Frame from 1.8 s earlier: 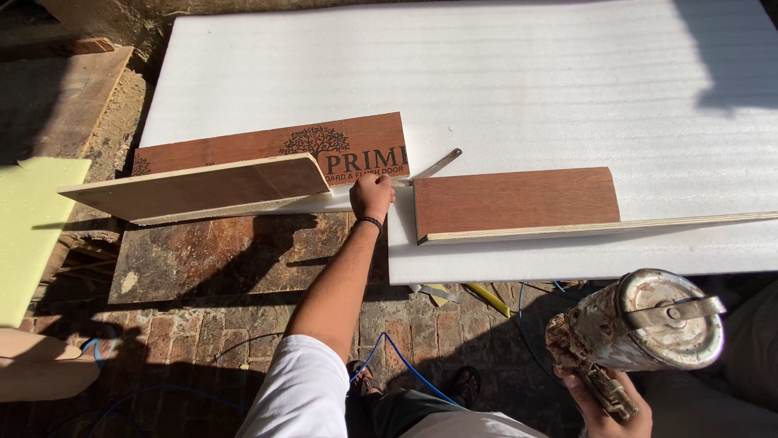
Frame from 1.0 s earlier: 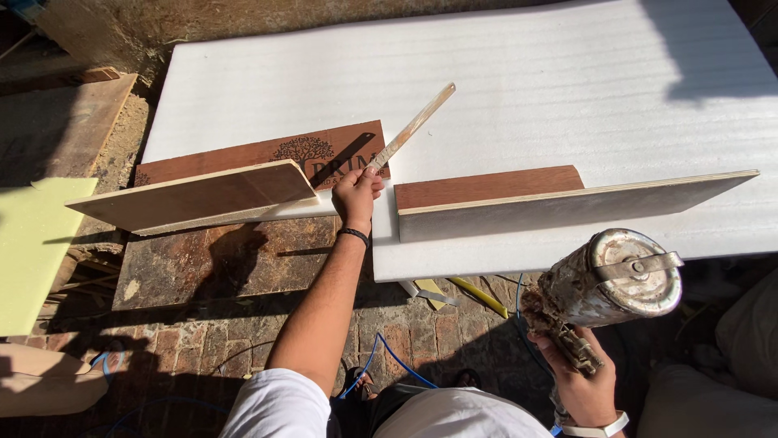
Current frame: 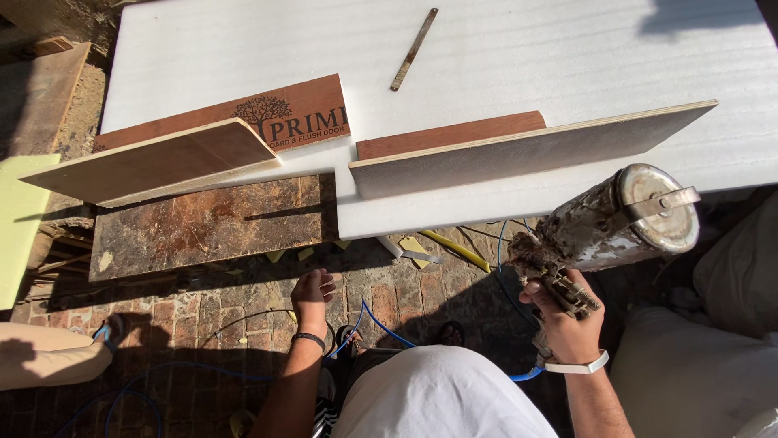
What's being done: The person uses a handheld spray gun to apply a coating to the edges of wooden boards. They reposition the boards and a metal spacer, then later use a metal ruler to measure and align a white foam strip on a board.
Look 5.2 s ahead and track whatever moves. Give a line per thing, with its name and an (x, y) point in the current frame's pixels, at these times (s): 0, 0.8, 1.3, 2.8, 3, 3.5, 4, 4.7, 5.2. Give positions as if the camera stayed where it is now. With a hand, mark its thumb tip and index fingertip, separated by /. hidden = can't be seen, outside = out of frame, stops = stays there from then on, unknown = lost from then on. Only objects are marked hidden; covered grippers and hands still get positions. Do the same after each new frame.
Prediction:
metal spray gun with cup: (588, 231) (669, 248) (744, 252) (555, 201) (509, 200) (417, 191) (292, 197) (205, 137) (184, 124)
left hand: (315, 273)/(324, 272) (369, 259)/(376, 263) (356, 265)/(362, 267) (332, 300)/(339, 299) (319, 320)/(325, 318) (258, 344)/(266, 338) (182, 390)/(195, 387) (32, 290)/(62, 273) (79, 211)/(109, 204)
right hand: (531, 285)/(537, 273) (597, 291)/(606, 277) (656, 283)/(668, 275) (516, 261)/(519, 252) (487, 264)/(487, 255) (396, 255)/(397, 242) (286, 268)/(290, 249) (215, 193)/(218, 161) (183, 151)/(192, 158)

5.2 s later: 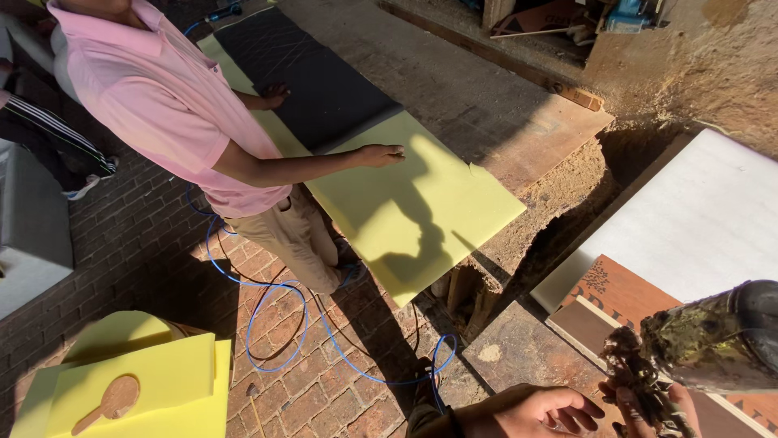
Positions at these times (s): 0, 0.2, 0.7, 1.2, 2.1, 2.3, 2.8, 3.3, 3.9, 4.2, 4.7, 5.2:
metal spray gun with cup: (681, 347) (646, 316) (561, 266) (562, 214) (598, 245) (578, 228) (552, 203) (591, 247) (550, 263) (545, 267) (552, 273) (553, 271)
left hand: (580, 435)/(587, 421) (507, 361)/(516, 351) (395, 290)/(402, 291) (404, 289)/(409, 291) (420, 297)/(426, 298) (419, 299)/(425, 300) (412, 300)/(417, 300) (416, 303)/(421, 302) (516, 338)/(528, 318) (531, 334)/(530, 332) (517, 314)/(536, 310) (523, 308)/(530, 302)
right hand: (655, 377)/(629, 359) (591, 365)/(610, 351) (497, 296)/(512, 292) (508, 244)/(518, 243) (549, 288)/(565, 271) (530, 272)/(536, 273) (515, 253)/(528, 237) (531, 278)/(547, 272) (516, 303)/(548, 287) (522, 306)/(559, 299) (502, 319)/(545, 311) outside

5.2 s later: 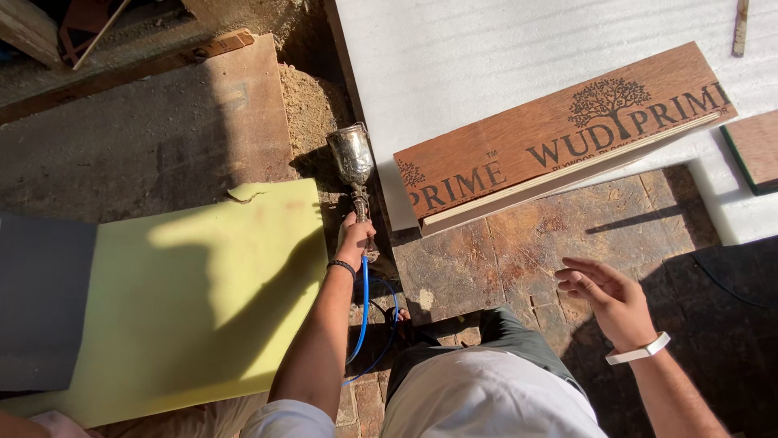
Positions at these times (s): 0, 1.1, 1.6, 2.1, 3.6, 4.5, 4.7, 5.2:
metal spray gun with cup: (355, 174) (340, 161) (340, 161) (340, 161) (342, 174) (354, 186) stops
L-shaped plywood piece with printed tree logo: (565, 137) (565, 137) (521, 133) (526, 144) (504, 124) (488, 135) (493, 138) (496, 137)
left hand: (371, 228)/(370, 216) (367, 213)/(363, 205) (341, 309)/(335, 302) (352, 265)/(349, 260) (359, 201)/(357, 198) (391, 241)/(378, 220) stops
right hand: (573, 277)/(564, 262) (584, 95)/(571, 69) (488, 136)/(471, 110) (491, 132)/(487, 122) (536, 94)/(537, 45) (495, 130)/(500, 83) (495, 133)/(500, 86) (496, 133)/(498, 89)

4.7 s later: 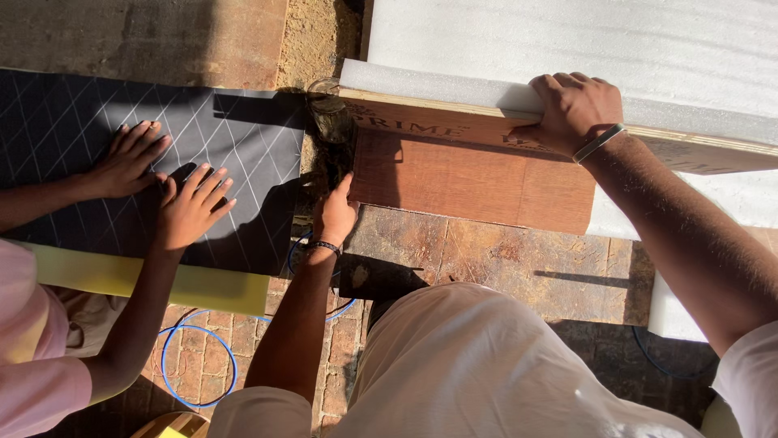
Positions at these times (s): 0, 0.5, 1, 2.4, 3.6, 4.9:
metal spray gun with cup: (333, 131) (330, 131) (335, 133) (344, 119) (326, 107) (326, 107)
L-shaped plywood piece with printed tree logo: (504, 148) (508, 149) (518, 150) (497, 148) (527, 158) (505, 142)
left hand: (357, 201)/(350, 172) (353, 206)/(348, 177) (355, 203)/(354, 178) (374, 157)/(356, 131) (438, 219)/(438, 188) (532, 205)/(495, 167)
right hand: (510, 143)/(541, 89) (510, 143)/(537, 93) (513, 144)/(542, 93) (509, 137)/(539, 99) (640, 313)/(657, 300) (775, 147)/outside

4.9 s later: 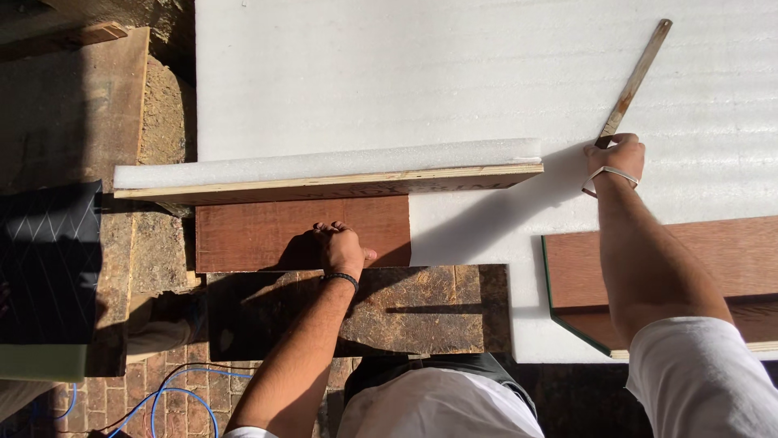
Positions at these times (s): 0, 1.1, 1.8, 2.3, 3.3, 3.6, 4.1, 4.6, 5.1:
long flat metal blade: (633, 83) (448, 6) hidden hidden (383, 153) (435, 162) (590, 199) (320, 112) hidden
L-shaped plywood piece with printed tree logo: (322, 201) (333, 197) (297, 220) (296, 231) (325, 253) (305, 276) (283, 273) (342, 242) (309, 252)
left hand: (369, 254)/(327, 224) (308, 220)/(288, 205) (281, 204)/(250, 213) (284, 210)/(246, 217) (281, 227)/(240, 227) (261, 242)/(222, 246) (257, 237)/(223, 235) (277, 224)/(236, 233) (279, 234)/(248, 240)
right hand: (585, 150)/(614, 144) (486, 92)/(485, 79) (284, 151)/(258, 143) (278, 165)/(256, 166) (454, 168)/(420, 160) (531, 177)/(489, 167) (720, 202)/(659, 196) (406, 128)/(372, 113) (288, 174)/(265, 175)

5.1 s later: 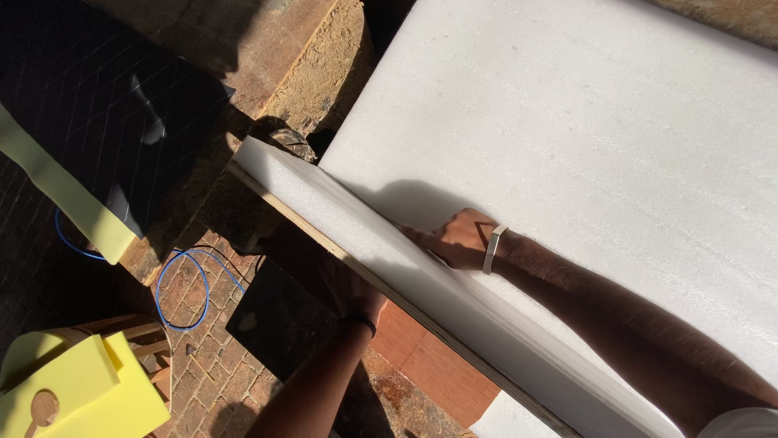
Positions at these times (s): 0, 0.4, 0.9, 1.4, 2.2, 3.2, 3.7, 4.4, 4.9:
long flat metal blade: hidden hidden hidden (521, 335) outside (566, 436) outside outside outside
L-shaped plywood piece with printed tree logo: (395, 302) (388, 296) (403, 302) (378, 297) (365, 251) (406, 243) (408, 252) (414, 266) (407, 268)
left hand: (380, 264)/(350, 248) (385, 265)/(344, 241) (383, 261)/(348, 237) (360, 262)/(323, 231) (351, 241)/(330, 225) (432, 323)/(430, 265) (432, 329)/(430, 271) (434, 353)/(440, 281) (430, 361)/(435, 288)
right hand: (427, 246)/(405, 228) (397, 233)/(405, 234) (428, 259)/(412, 238) (596, 403)/(564, 359) outside outside outside outside outside

